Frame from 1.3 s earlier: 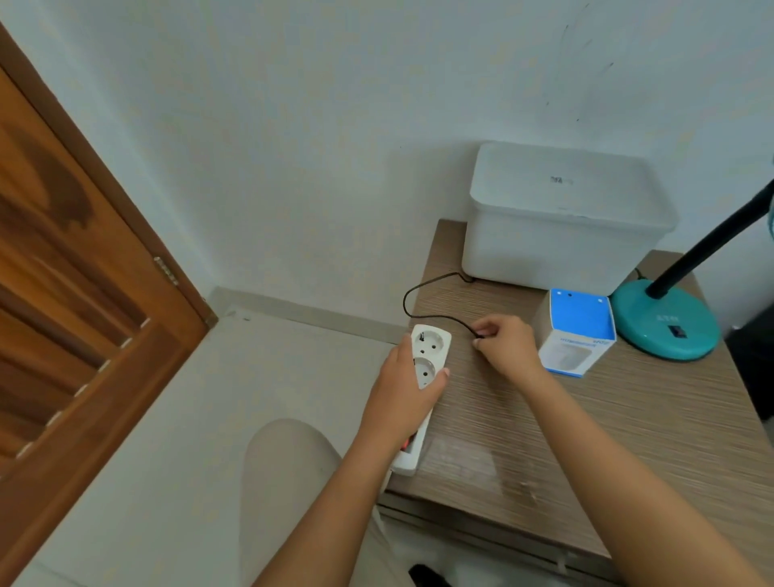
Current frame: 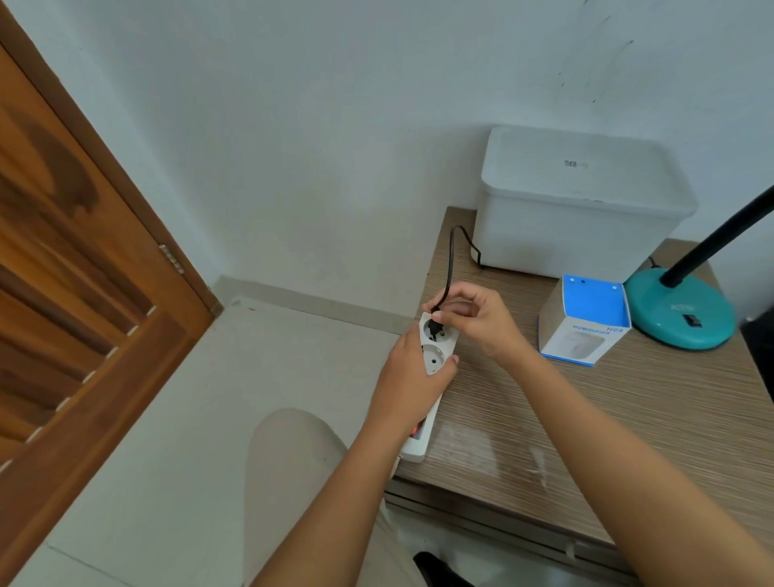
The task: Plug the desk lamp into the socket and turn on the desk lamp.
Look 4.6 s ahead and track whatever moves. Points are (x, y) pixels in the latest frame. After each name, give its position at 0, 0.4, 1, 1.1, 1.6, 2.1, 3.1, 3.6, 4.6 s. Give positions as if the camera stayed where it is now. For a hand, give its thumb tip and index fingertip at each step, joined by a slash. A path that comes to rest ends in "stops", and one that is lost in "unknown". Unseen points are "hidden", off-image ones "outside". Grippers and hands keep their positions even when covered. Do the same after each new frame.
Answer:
left hand: (456, 352)/(433, 316) (455, 352)/(435, 326) (457, 351)/(435, 321) (458, 352)/(437, 320) (457, 352)/(437, 322) (452, 317)/(426, 298) (686, 312)/(619, 285) (678, 320)/(618, 289) (677, 320)/(619, 288)
right hand: (433, 319)/(435, 307) (440, 316)/(442, 306) (436, 321)/(438, 315) (436, 326)/(436, 319) (434, 323)/(441, 326) (482, 286)/(476, 282) (693, 301)/(730, 283) (694, 305)/(728, 284) (694, 308)/(723, 287)

